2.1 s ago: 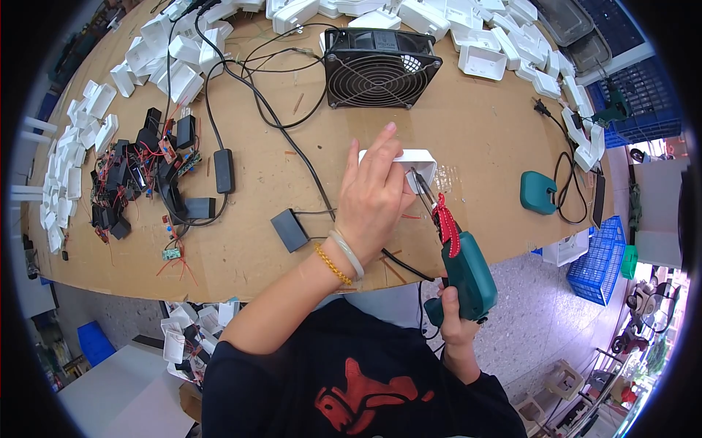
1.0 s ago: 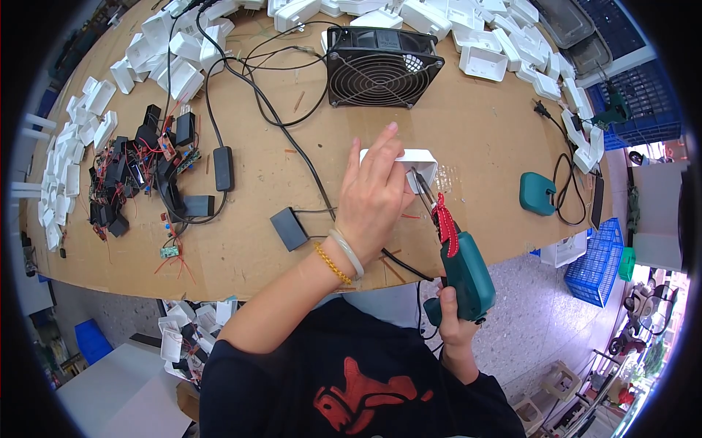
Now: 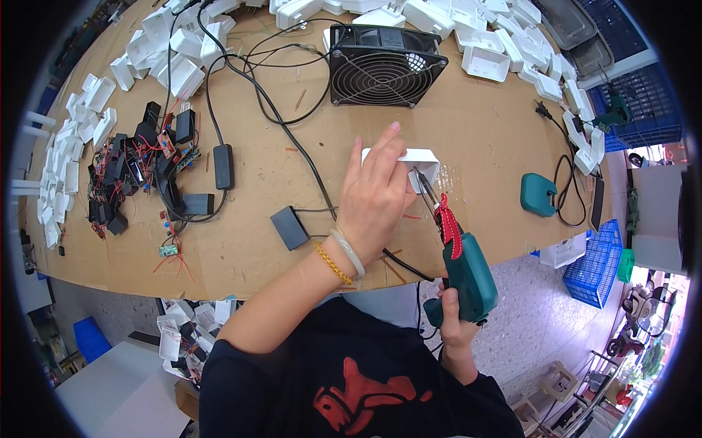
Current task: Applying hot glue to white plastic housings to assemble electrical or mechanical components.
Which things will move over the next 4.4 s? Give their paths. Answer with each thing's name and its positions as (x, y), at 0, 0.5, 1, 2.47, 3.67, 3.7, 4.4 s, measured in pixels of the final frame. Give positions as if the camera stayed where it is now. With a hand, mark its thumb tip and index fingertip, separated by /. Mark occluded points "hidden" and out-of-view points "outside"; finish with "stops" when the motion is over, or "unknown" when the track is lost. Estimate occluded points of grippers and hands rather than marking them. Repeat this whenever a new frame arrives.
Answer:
green soldering gun with red ribbon: (468, 270) (469, 270) (469, 270) (472, 272) (519, 289) (520, 286) (526, 286)
right hand: (445, 286)/(446, 278) (444, 287)/(446, 279) (445, 285)/(445, 278) (450, 293)/(455, 265) (524, 311)/(487, 286) (527, 309)/(487, 288) (534, 304)/(490, 297)

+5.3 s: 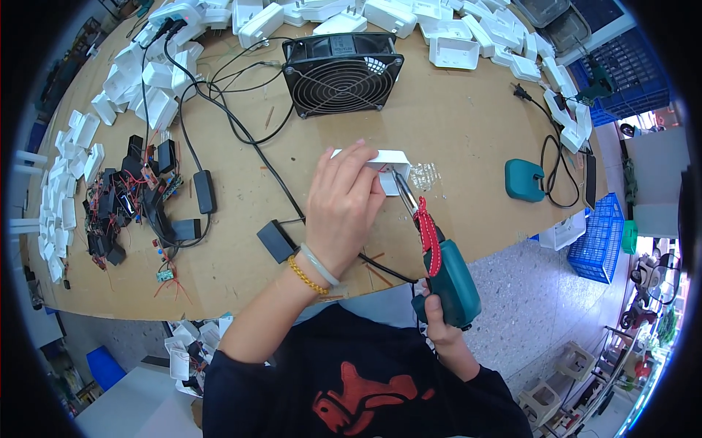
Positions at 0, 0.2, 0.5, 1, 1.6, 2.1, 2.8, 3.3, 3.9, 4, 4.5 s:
green soldering gun with red ribbon: (451, 278) (451, 271) (454, 270) (455, 267) (455, 267) (455, 267) (456, 270) (500, 290) (524, 206) (489, 181) (483, 182)
white plastic housing: (384, 170) (384, 170) (384, 169) (385, 168) (385, 168) (385, 169) (385, 168) (387, 171) (378, 164) (325, 164) hidden
left hand: (372, 179)/(373, 174) (375, 181)/(376, 171) (376, 181)/(377, 173) (376, 180)/(377, 172) (376, 181)/(377, 172) (376, 180)/(377, 172) (376, 180)/(376, 174) (379, 183)/(379, 172) (362, 188)/(354, 117) (322, 189)/(314, 122) (145, 196)/(197, 190)
right hand: (420, 296)/(426, 279) (421, 289)/(426, 276) (426, 286)/(429, 275) (428, 284)/(429, 274) (428, 284)/(430, 275) (428, 285)/(430, 276) (428, 286)/(430, 277) (486, 316)/(482, 272) (526, 220)/(490, 212) (492, 197)/(459, 196) (488, 173)/(452, 173)

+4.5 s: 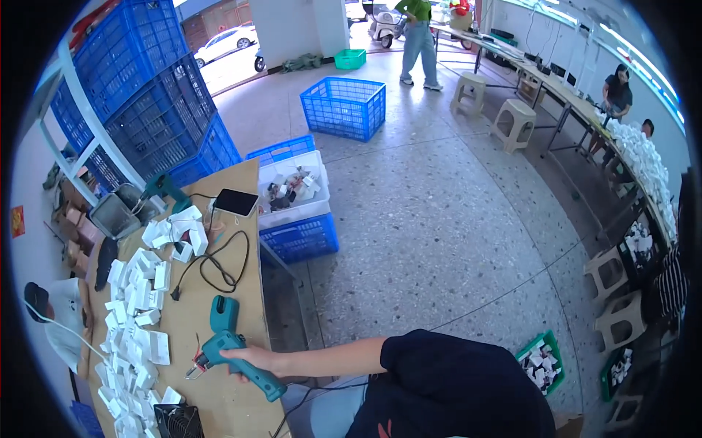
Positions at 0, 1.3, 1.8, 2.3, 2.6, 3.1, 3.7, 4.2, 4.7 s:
green soldering gun with red ribbon: (227, 350) (233, 329) (234, 325) (232, 316) (232, 322) (228, 311) (227, 312) (229, 315) (228, 320)
white plastic housing: (159, 347) (159, 347) (148, 347) (206, 391) (229, 419) (224, 423) stops
left hand: outside outside (160, 334)/(150, 326) (207, 400)/(200, 402) (235, 426)/(220, 428) outside outside outside outside
right hand: (216, 354)/(225, 372) (238, 330)/(242, 353) (248, 319)/(244, 343) (245, 310)/(239, 330) (243, 316)/(237, 337) (245, 306)/(238, 322) (244, 308)/(237, 324) (243, 311)/(237, 327) (243, 316)/(238, 335)

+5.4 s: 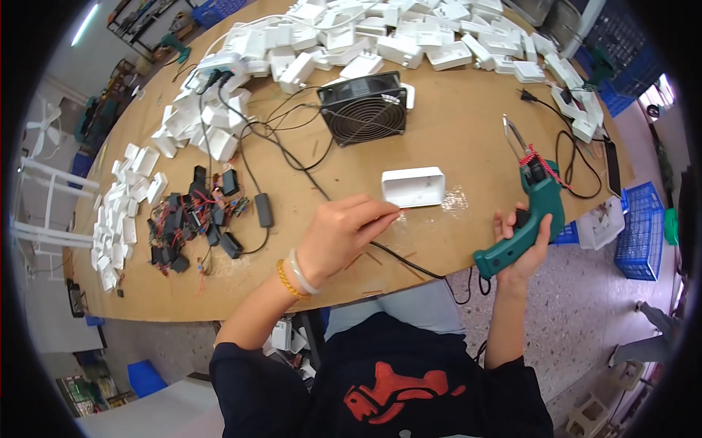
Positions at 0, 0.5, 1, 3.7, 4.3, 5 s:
green soldering gun with red ribbon: (542, 203) (514, 284) (484, 280) (485, 268) (514, 275) (527, 248)
white plastic housing: (414, 187) (424, 185) (426, 181) (430, 182) (429, 182) (416, 185)
left hand: (389, 218)/(392, 212) (419, 196)/(418, 194) (419, 189)/(418, 187) (423, 193)/(420, 188) (423, 193)/(421, 188) (379, 231)/(395, 225)
right hand: (549, 214)/(520, 204) (506, 302)/(492, 270) (457, 293)/(467, 273) (464, 282)/(471, 272) (502, 292)/(496, 263) (527, 260)/(499, 242)

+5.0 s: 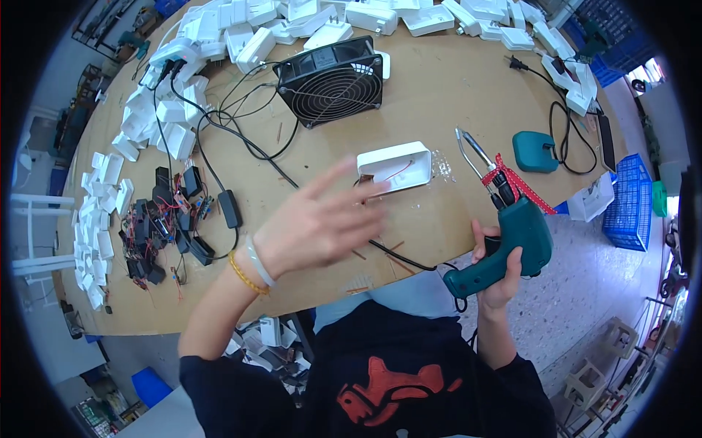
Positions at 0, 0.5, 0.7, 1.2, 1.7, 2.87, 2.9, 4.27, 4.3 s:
green soldering gun with red ribbon: (522, 232) (515, 233) (516, 233) (511, 255) (481, 257) (487, 252) stops
white plastic housing: (394, 168) (394, 168) (394, 163) (405, 163) (410, 163) stops
left hand: (356, 225)/(373, 216) (391, 201)/(396, 197) (391, 175)/(392, 172) (401, 173)/(396, 169) (405, 172)/(401, 169) (407, 173)/(402, 158) (406, 173)/(402, 158) (404, 170)/(402, 165) (404, 171)/(402, 165)
right hand: (522, 245)/(490, 224) (511, 248)/(490, 219) (510, 251)/(487, 222) (502, 275)/(486, 234) (454, 276)/(460, 260) (463, 270)/(466, 258) stops

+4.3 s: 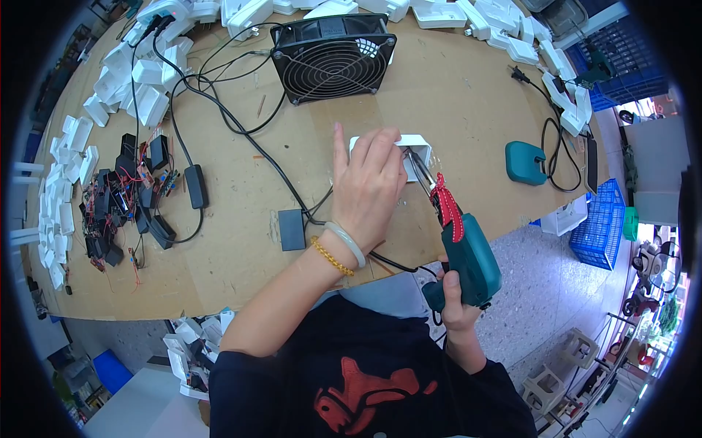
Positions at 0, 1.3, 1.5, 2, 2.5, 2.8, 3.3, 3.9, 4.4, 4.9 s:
green soldering gun with red ribbon: (471, 255) (471, 256) (471, 256) (491, 281) (514, 252) (522, 194) (520, 188) (528, 167) (515, 176) (511, 185)
white plastic housing: (404, 155) (404, 155) (404, 155) (406, 156) (407, 154) (405, 156) (402, 159) (188, 336) hidden hidden
left hand: (395, 163)/(394, 156) (396, 162)/(395, 156) (396, 162)/(395, 156) (395, 163)/(396, 156) (397, 163)/(396, 152) (395, 163)/(396, 156) (404, 168)/(399, 132) (203, 362)/(182, 325) (159, 311)/(141, 313) (250, 26)/(234, 27)
right hand: (444, 271)/(447, 260) (442, 272)/(446, 266) (443, 270)/(446, 267) (471, 301)/(472, 263) (519, 267)/(481, 239) (532, 203)/(490, 186) (528, 200)/(486, 186) (530, 181)/(498, 166) (520, 186)/(485, 175) (515, 198)/(479, 189)

